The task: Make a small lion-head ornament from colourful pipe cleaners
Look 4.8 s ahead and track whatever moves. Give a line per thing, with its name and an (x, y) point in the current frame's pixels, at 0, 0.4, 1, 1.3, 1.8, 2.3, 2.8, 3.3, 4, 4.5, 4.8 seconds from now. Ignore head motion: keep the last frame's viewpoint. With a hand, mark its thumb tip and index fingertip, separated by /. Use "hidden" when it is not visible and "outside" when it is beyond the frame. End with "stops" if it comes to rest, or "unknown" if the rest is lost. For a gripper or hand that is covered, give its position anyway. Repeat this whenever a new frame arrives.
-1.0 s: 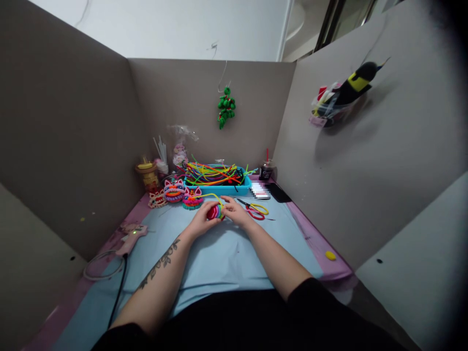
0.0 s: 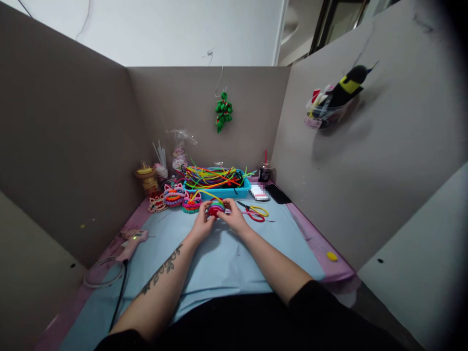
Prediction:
rainbow pipe-cleaner lion head with yellow stem: (216, 209) (222, 207) (221, 216) (221, 218) (219, 218) (217, 220) stops
left hand: (216, 215)/(212, 203) (212, 212)/(210, 203) (217, 219)/(217, 222) (218, 218)/(219, 220) (218, 219)/(218, 222) (211, 211)/(209, 216) (213, 215)/(213, 218) (216, 217)/(220, 220) (215, 217)/(215, 219) (214, 215)/(214, 218) (211, 214)/(211, 216)
right hand: (218, 213)/(222, 204) (221, 214)/(226, 198) (221, 219)/(217, 217) (223, 217)/(218, 217) (221, 218)/(217, 220) (222, 216)/(220, 206) (220, 214)/(221, 210) (220, 215)/(225, 210) (217, 219)/(219, 216) stops

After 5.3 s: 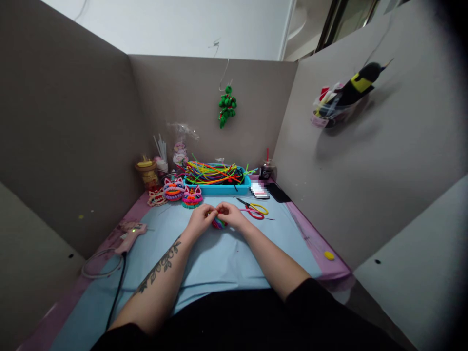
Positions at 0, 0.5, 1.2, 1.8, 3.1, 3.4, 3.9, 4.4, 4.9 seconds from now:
rainbow pipe-cleaner lion head with yellow stem: (219, 221) (222, 224) (218, 207) (210, 204) (220, 209) (219, 209) (218, 214) stops
left hand: (216, 212)/(216, 214) (219, 215)/(222, 218) (217, 206)/(211, 196) (214, 207)/(207, 191) (220, 216)/(220, 215) (216, 213)/(217, 210) (217, 212)/(215, 216) stops
right hand: (216, 216)/(217, 212) (217, 213)/(219, 209) (224, 206)/(227, 199) (215, 207)/(219, 206) (224, 208)/(224, 210) (222, 208)/(224, 211) (223, 211)/(220, 211) stops

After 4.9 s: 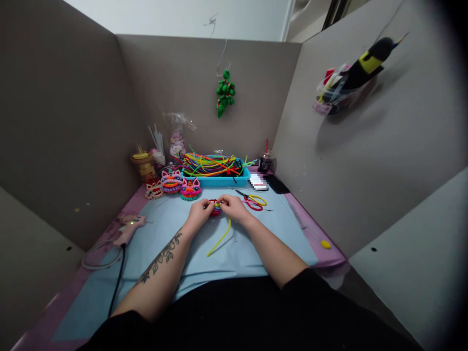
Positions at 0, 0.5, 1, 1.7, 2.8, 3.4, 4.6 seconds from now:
rainbow pipe-cleaner lion head with yellow stem: (216, 208) (215, 208) (216, 208) (216, 204) (217, 204) (214, 198) (219, 199)
left hand: (213, 205)/(212, 210) (218, 206)/(215, 208) (217, 206)/(216, 208) (213, 206)/(212, 204) (213, 203)/(214, 204) (209, 196)/(210, 197) (215, 199)/(214, 201)
right hand: (223, 205)/(217, 204) (223, 206)/(215, 206) (223, 207)/(217, 207) (216, 203)/(218, 204) (221, 204)/(220, 207) (222, 196)/(223, 190) (219, 197)/(218, 193)

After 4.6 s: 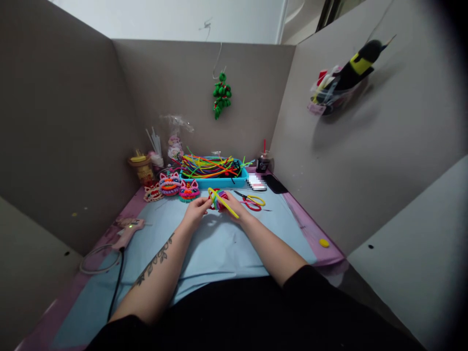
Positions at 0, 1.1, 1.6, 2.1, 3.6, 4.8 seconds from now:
right hand: (217, 198)/(217, 194) (210, 202)/(218, 189) (213, 203)/(209, 202) (211, 207)/(208, 205) (216, 197)/(221, 200) (218, 198)/(222, 197)

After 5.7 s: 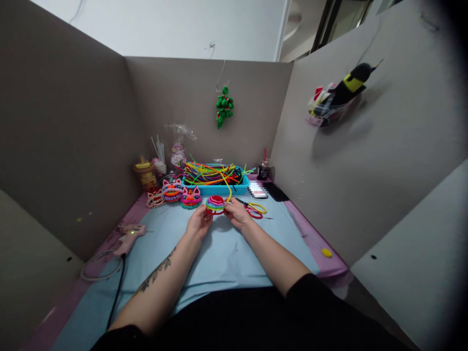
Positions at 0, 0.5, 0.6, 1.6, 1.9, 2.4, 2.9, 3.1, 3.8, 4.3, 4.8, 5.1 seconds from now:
rainbow pipe-cleaner lion head with yellow stem: (216, 205) (215, 204) (216, 205) (216, 203) (216, 202) (213, 203) (217, 203) (213, 202) (210, 204) stops
left hand: (207, 206)/(205, 205) (207, 204)/(206, 204) (208, 205)/(206, 204) (216, 210)/(205, 202) (216, 208)/(205, 201) (212, 207)/(202, 203) (215, 207)/(204, 202) (216, 208)/(202, 200) (211, 206)/(200, 201) (204, 204)/(197, 201) (205, 204)/(199, 203) (206, 204)/(202, 203)
right hand: (224, 203)/(227, 201) (224, 203)/(227, 201) (224, 203)/(227, 201) (223, 203)/(228, 201) (222, 204)/(227, 202) (219, 206)/(224, 204) (223, 203)/(228, 203) (219, 205)/(226, 204) (232, 197)/(235, 200) (232, 203)/(230, 200) (227, 204)/(226, 202) (226, 201)/(227, 201)

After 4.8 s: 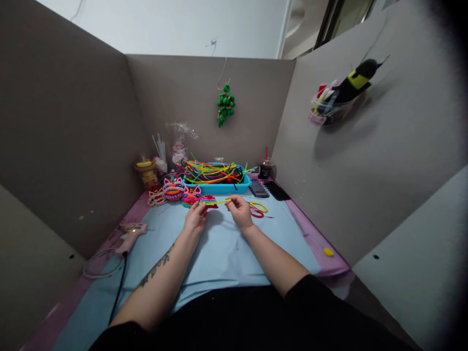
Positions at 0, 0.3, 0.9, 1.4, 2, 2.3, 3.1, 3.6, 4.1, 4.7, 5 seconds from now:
right hand: (228, 202)/(227, 201) (227, 200)/(228, 200) (225, 205)/(227, 202) (219, 205)/(218, 204) (219, 207)/(219, 209) (216, 209)/(214, 205) (222, 207)/(219, 209) (219, 207)/(218, 210) (222, 208)/(217, 208) (219, 207)/(217, 206) (219, 207)/(215, 207)

